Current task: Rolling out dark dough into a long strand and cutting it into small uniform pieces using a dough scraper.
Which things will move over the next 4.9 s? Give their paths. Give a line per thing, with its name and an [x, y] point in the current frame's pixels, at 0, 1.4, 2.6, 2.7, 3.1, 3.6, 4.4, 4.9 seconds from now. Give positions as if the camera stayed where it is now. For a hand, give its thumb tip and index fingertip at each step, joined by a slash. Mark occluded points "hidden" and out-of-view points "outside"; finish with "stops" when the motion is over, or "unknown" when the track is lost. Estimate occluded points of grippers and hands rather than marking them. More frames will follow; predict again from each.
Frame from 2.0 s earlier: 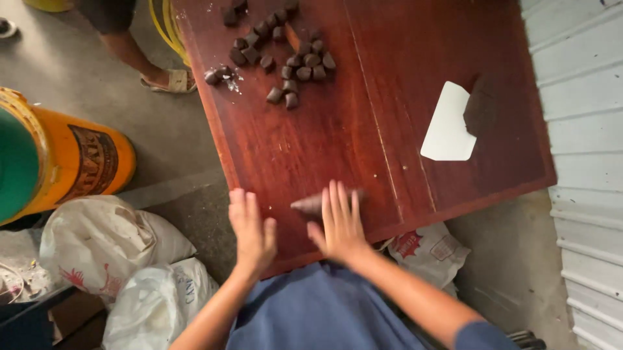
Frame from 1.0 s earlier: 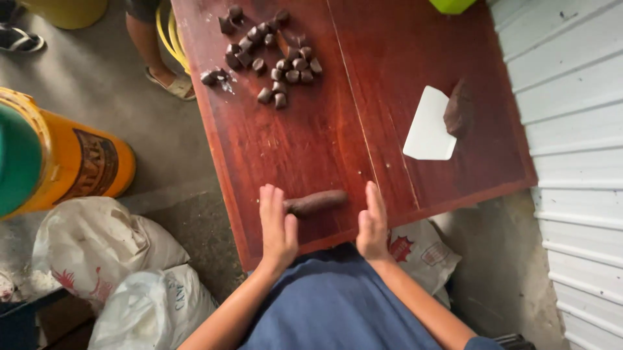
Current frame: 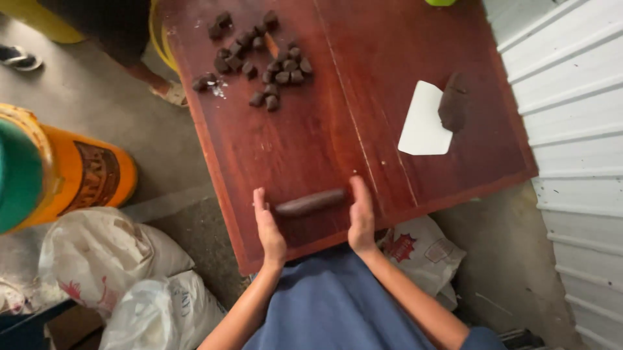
dark dough strand: [310, 202] [311, 160] [312, 213] [313, 210] [312, 167] [317, 207] [325, 181] [325, 181]
white plastic dough scraper: [424, 122] [424, 122] [424, 122] [424, 122] [424, 122] [424, 122] [424, 122] [439, 118]
left hand: [274, 197]/[273, 183] [241, 202]/[216, 181] [326, 255]/[328, 225] [334, 240]/[339, 211] [335, 159]/[326, 129] [294, 233]/[292, 202] [276, 225]/[261, 200] [271, 221]/[252, 199]
right hand: [348, 204]/[353, 180] [277, 137]/[296, 108] [338, 258]/[339, 227] [334, 242]/[340, 211] [338, 154]/[344, 126] [320, 238]/[326, 211] [414, 125]/[471, 121] [438, 140]/[468, 153]

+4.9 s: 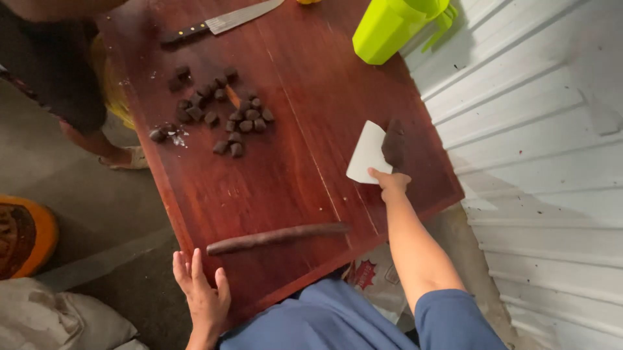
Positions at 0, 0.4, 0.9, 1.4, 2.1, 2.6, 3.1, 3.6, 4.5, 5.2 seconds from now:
dark dough strand: [277, 235] [277, 235] [277, 235] [277, 235] [250, 241] [266, 237] [290, 245] [326, 244] stops
white plastic dough scraper: [369, 154] [367, 146] [367, 150] [396, 137] [176, 242] [181, 229] [169, 232] [183, 239] [220, 238] [253, 238]
left hand: [219, 273]/[196, 253] [213, 274]/[188, 256] [207, 273]/[183, 254] [212, 273]/[198, 250] [223, 268]/[214, 249] [209, 256]/[197, 233] [227, 267]/[219, 246] [235, 271]/[228, 241] [252, 269]/[250, 240] [258, 265]/[259, 231]
right hand: [371, 170]/[397, 178] [349, 161]/[394, 161] [379, 163]/[382, 162] [398, 148]/[396, 146] [238, 275]/[246, 244] [245, 271]/[260, 241] [233, 263]/[240, 232] [248, 273]/[259, 241] [268, 270]/[278, 238] [290, 269]/[301, 236]

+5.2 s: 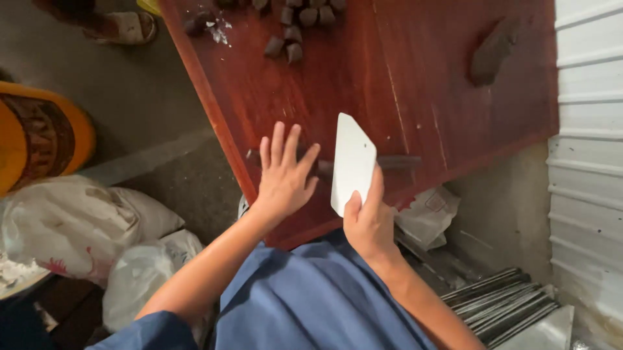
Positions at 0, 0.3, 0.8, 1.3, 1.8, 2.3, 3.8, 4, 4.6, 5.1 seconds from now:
dark dough strand: [382, 162] [382, 162] [382, 162] [379, 162] [400, 160] [400, 160] [401, 163] [375, 162] [402, 164] [395, 165]
white plastic dough scraper: [352, 163] [346, 160] [368, 163] [350, 151] [374, 160] [395, 160] [381, 147] [420, 157] [390, 146] [413, 158]
left hand: [310, 177]/[315, 142] [321, 180]/[321, 152] [310, 168]/[320, 136] [327, 177]/[329, 154] [339, 181]/[341, 149] [334, 168]/[339, 143] [350, 172]/[355, 152] [341, 178]/[353, 146] [359, 172]/[362, 151] [367, 177]/[372, 148]
right hand: [356, 190]/[375, 157] [351, 188]/[364, 154] [369, 191]/[391, 158] [355, 179]/[369, 145] [375, 185]/[393, 152] [388, 186]/[412, 157] [385, 176]/[400, 144] [414, 188]/[441, 161] [392, 174]/[407, 145] [412, 182]/[434, 156]

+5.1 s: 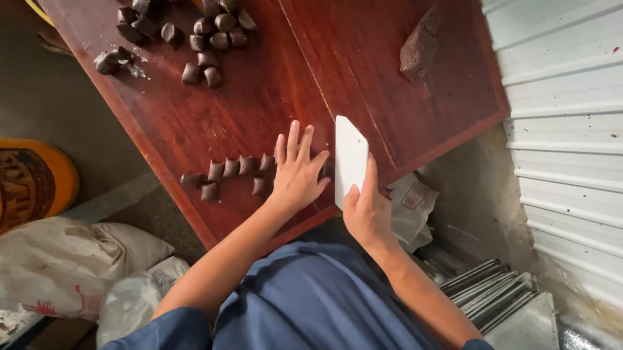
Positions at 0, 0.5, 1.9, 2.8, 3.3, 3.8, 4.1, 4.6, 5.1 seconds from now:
white plastic dough scraper: [350, 160] [373, 158] [371, 153] [397, 120] stops
small dark dough piece: [192, 180] [192, 180] [192, 180] [174, 188] [164, 192] [184, 175] hidden hidden hidden
small dark dough piece: hidden hidden hidden [359, 148] [430, 40] [406, 55] stops
left hand: [324, 183]/[324, 153] [315, 165]/[320, 138] [344, 172]/[343, 150] [234, 187]/[222, 169] [182, 194]/[153, 172] [206, 178]/[192, 154] [186, 183]/[176, 166] [176, 166]/[174, 158] [117, 69]/[115, 58]
right hand: [356, 184]/[370, 155] [374, 182]/[393, 153] [378, 177]/[394, 150] [358, 160]/[358, 137] [420, 40]/[426, 37] [304, 157]/[306, 131] [324, 135]/[319, 120] [288, 157]/[286, 132] [260, 60]/[266, 55]

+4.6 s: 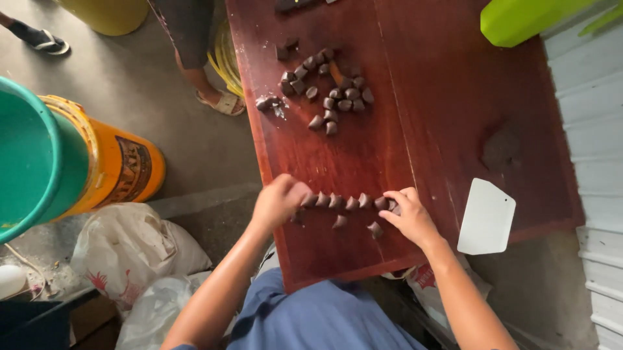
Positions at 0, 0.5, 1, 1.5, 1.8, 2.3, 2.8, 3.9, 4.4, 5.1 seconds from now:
left hand: [300, 194]/[299, 188] [295, 118]/[292, 111] [308, 205]/[301, 177] [315, 192]/[312, 175] [328, 202]/[327, 183] [301, 148]/[297, 132] [349, 199]/[352, 181] [334, 179]/[345, 166] [328, 179]/[333, 157] [324, 191]/[331, 176]
right hand: [383, 216]/[387, 195] [387, 136]/[390, 134] [355, 169]/[357, 157] [349, 173]/[351, 161] [385, 165]/[393, 151] [385, 209]/[382, 191] [359, 201]/[363, 181] [396, 198]/[406, 175] [387, 198]/[388, 189] [517, 191]/[533, 180]

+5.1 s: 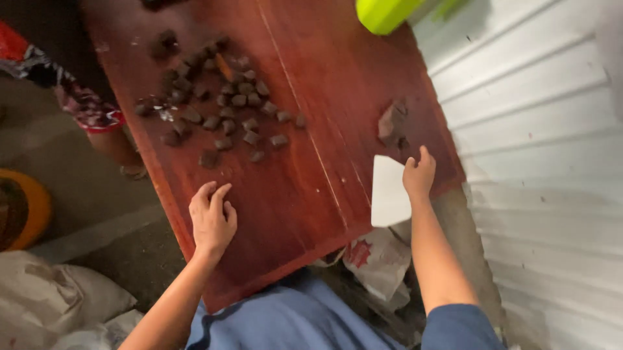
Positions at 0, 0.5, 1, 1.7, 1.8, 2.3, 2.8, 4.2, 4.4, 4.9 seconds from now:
dark dough lump: [392, 122] [383, 115] [380, 105] [285, 246] [287, 249] [281, 254] [278, 266] hidden hidden hidden
left hand: [226, 203]/[228, 186] [228, 215]/[230, 198] [232, 223]/[229, 206] [268, 221]/[262, 199] [283, 223]/[278, 201] [290, 218]/[285, 195] [287, 239]/[285, 218] [278, 239]/[281, 225] [277, 234]/[279, 221] [273, 216]/[273, 204]
right hand: [410, 160]/[421, 148] [402, 119]/[409, 114] [383, 103]/[397, 87] [309, 221]/[313, 196] [301, 228]/[303, 204] [280, 245]/[291, 215] [285, 232]/[284, 221] [284, 238]/[283, 224] [284, 227]/[282, 221] [279, 211]/[279, 209]

